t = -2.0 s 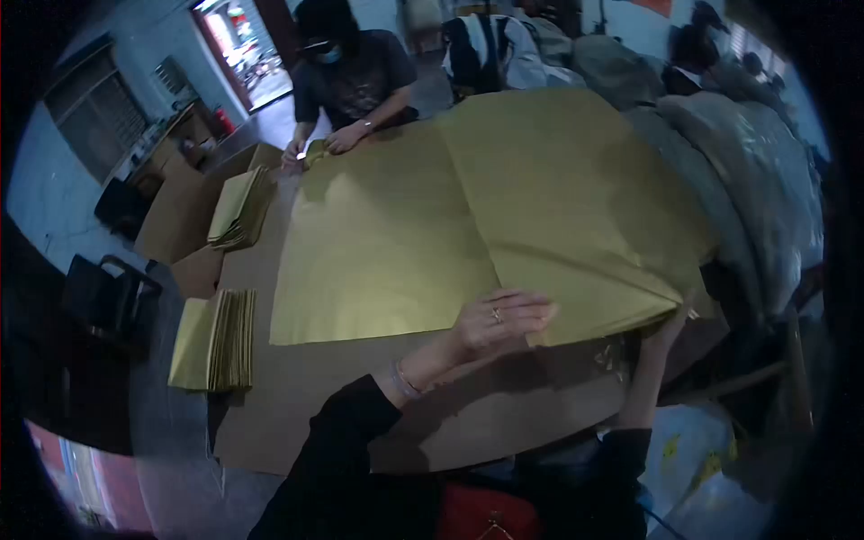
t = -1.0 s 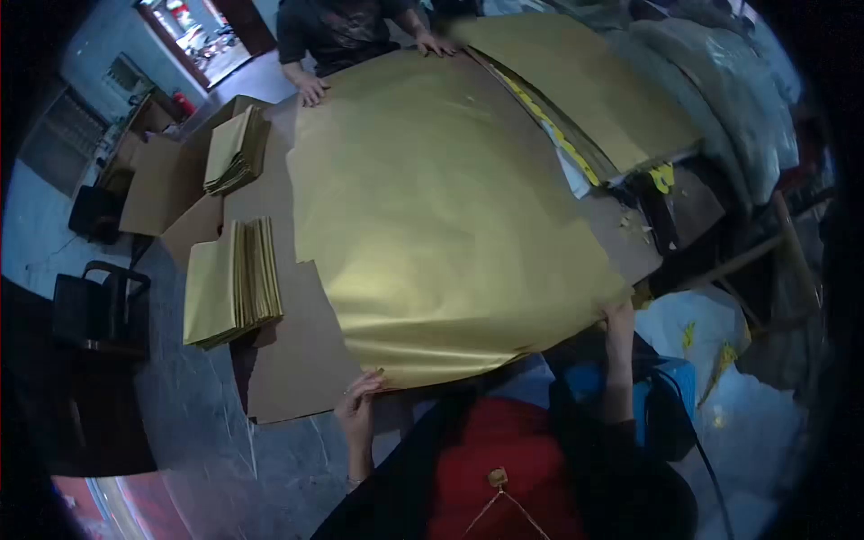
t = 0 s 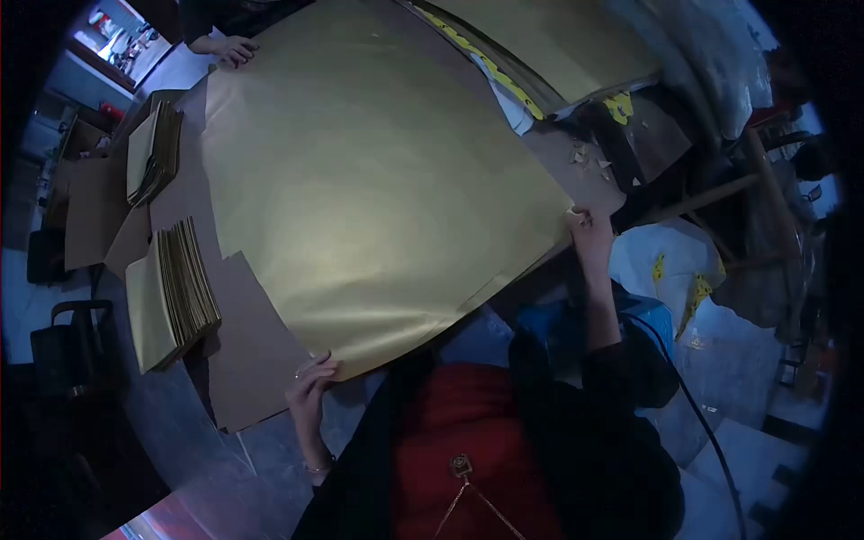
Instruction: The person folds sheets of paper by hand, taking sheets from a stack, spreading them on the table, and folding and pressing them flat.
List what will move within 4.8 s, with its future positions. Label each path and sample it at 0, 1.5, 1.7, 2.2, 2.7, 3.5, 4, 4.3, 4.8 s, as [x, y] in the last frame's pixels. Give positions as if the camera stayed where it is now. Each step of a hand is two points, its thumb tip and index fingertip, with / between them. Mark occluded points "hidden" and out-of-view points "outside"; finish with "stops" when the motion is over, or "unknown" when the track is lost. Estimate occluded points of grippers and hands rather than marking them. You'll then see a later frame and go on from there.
large gold paper sheet: [378, 189] [381, 194] [379, 196] [384, 199] [381, 198] [370, 202] [299, 220] [278, 137] [391, 159]
left hand: [328, 376]/[331, 370] [335, 380]/[337, 375] [336, 382]/[337, 376] [339, 386]/[341, 380] [339, 387]/[341, 380] [332, 384]/[333, 379] [265, 362]/[231, 351] [342, 288]/[376, 279] [275, 274]/[293, 252]
right hand: [573, 209]/[580, 207] [580, 203]/[588, 204] [578, 210]/[585, 210] [578, 212]/[583, 210] [574, 214]/[582, 215] [550, 227]/[560, 205] [381, 321]/[347, 301] outside/[255, 1] [640, 168]/[647, 139]

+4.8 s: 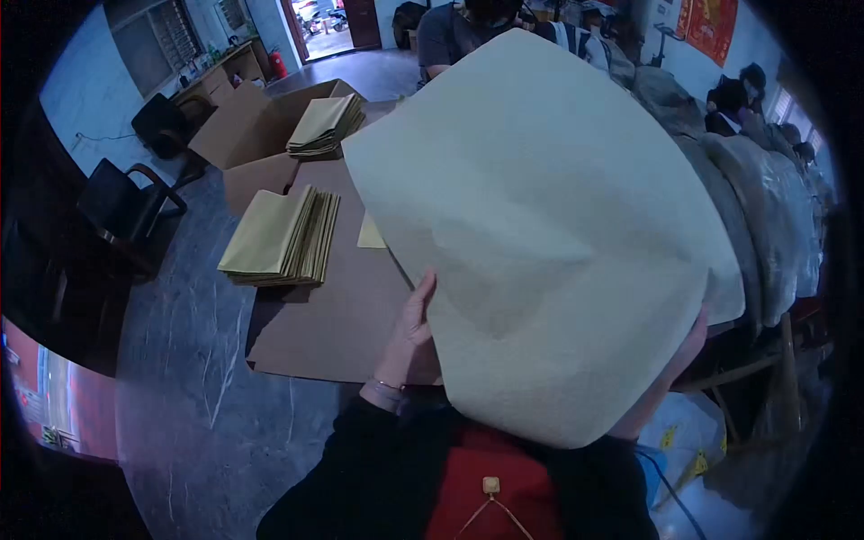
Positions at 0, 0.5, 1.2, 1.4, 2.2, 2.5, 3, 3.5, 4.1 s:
large gold paper sheet: [547, 243] [484, 301] [494, 307] [486, 308] [478, 322] [491, 316] [476, 270] [478, 289] [468, 262]
left hand: [425, 272]/[438, 268] [384, 315]/[372, 298] [383, 317]/[394, 309] [381, 315]/[390, 314] [354, 336]/[367, 334] [352, 331]/[362, 329] [323, 326]/[333, 326] [334, 329]/[341, 329] [339, 316]/[348, 318]
right hand: [680, 303]/[690, 288] [621, 373]/[614, 363] [640, 367]/[631, 352] [657, 361]/[655, 346] [624, 330]/[624, 300] [625, 310]/[619, 285] [630, 309]/[623, 294] [613, 348]/[610, 330] [575, 250]/[569, 232]

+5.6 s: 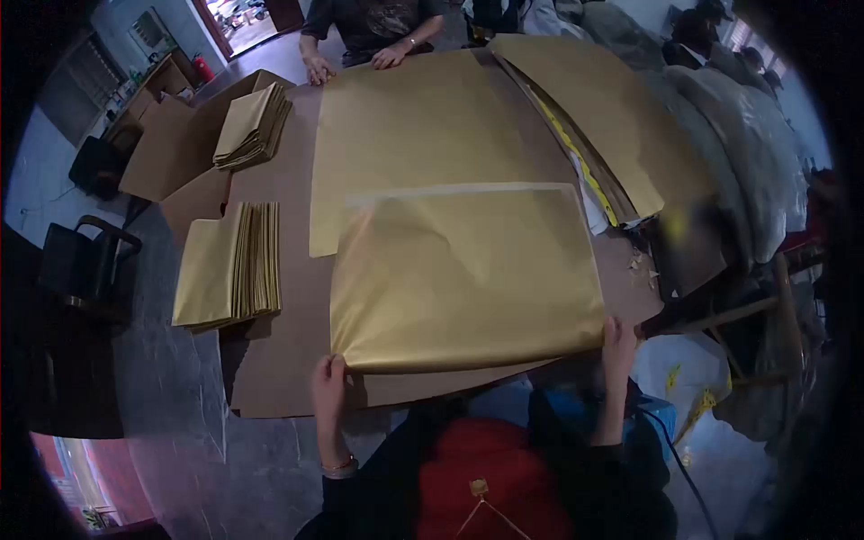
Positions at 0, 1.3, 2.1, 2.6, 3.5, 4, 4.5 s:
left hand: [337, 357]/[343, 365] [336, 369]/[332, 379] [338, 368]/[334, 376] [344, 369]/[337, 376] [338, 368]/[331, 377] [366, 357]/[365, 351] [388, 379]/[367, 351]
right hand: [607, 322]/[615, 316] [596, 320]/[599, 326] stops

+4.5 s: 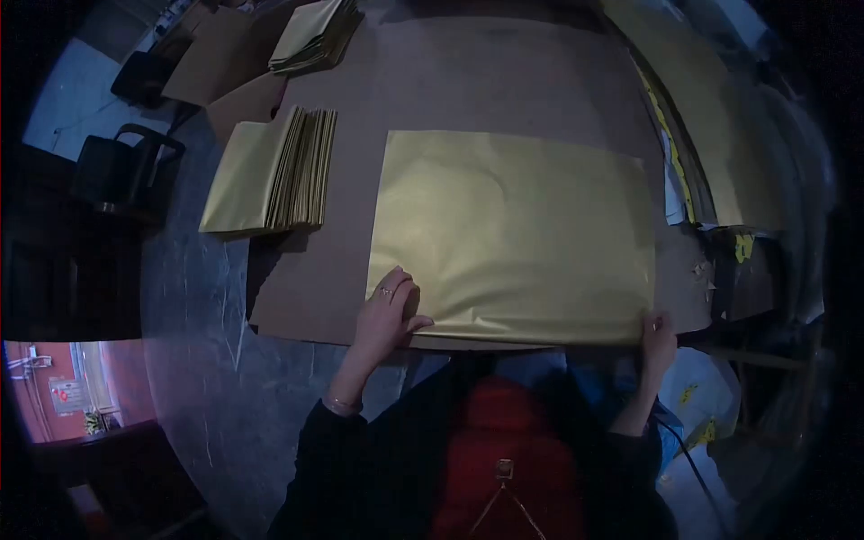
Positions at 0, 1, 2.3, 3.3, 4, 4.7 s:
large gold paper sheet: [516, 236] [548, 244] [534, 249] [543, 241] [532, 238] [520, 238]
left hand: [426, 321]/[409, 287] [432, 332]/[421, 284] stops
right hand: [646, 311]/[654, 318] [648, 318]/[663, 318] [483, 379]/[481, 342] [658, 342]/[661, 338] [646, 335]/[638, 342] [646, 333]/[645, 342]

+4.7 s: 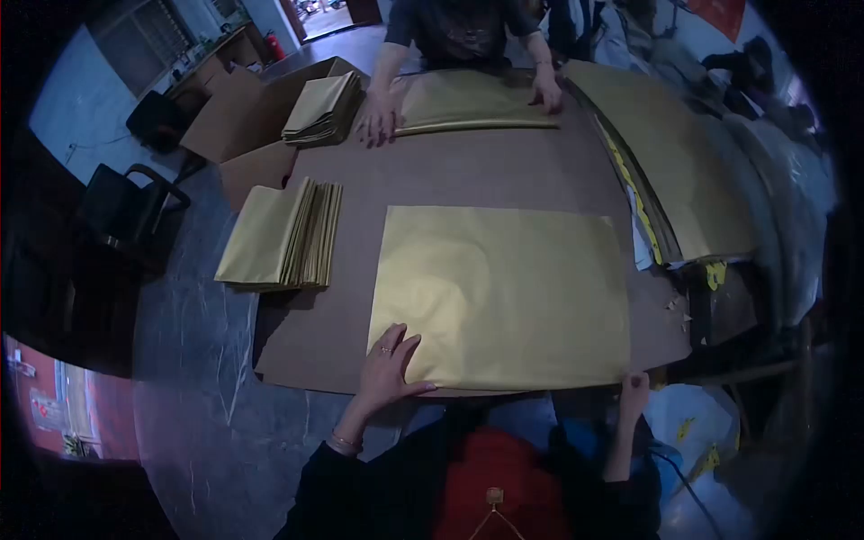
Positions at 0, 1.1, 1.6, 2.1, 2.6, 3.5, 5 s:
large gold paper sheet: [502, 297] [528, 246] [477, 282] [522, 287] [526, 283] [520, 276] [527, 263]
left hand: [431, 385]/[415, 338] [482, 352]/[473, 331] [444, 370]/[447, 378] [454, 364]/[459, 372] [454, 355]/[456, 371] [456, 374]/[441, 343] [460, 381]/[455, 340]
right hand: [627, 370]/[627, 379] [612, 344]/[605, 347] [468, 414]/[464, 417] [463, 405]/[460, 403] [469, 404]/[459, 406] [464, 333]/[455, 317] [430, 177]/[428, 162]

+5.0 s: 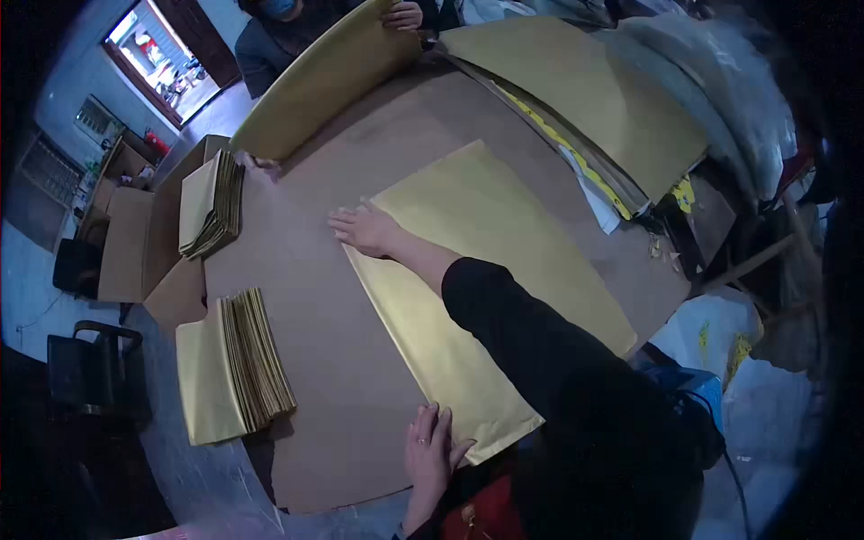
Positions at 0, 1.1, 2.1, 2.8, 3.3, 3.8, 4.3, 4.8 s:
large gold paper sheet: [486, 290] [500, 318] [511, 313] [501, 342] [466, 300] [467, 285] [467, 284] [472, 278]
left hand: [472, 443]/[448, 409] [418, 372]/[412, 341] [414, 400]/[430, 374] [433, 445]/[439, 424] [373, 360]/[381, 367] [394, 369]/[382, 369] [394, 361]/[385, 371] [397, 359]/[385, 367]
right hand: [340, 238]/[331, 221] [440, 429]/[424, 394] [474, 461]/[458, 451] [626, 339]/[620, 311] [563, 277]/[567, 284] [560, 260]/[570, 266] stops

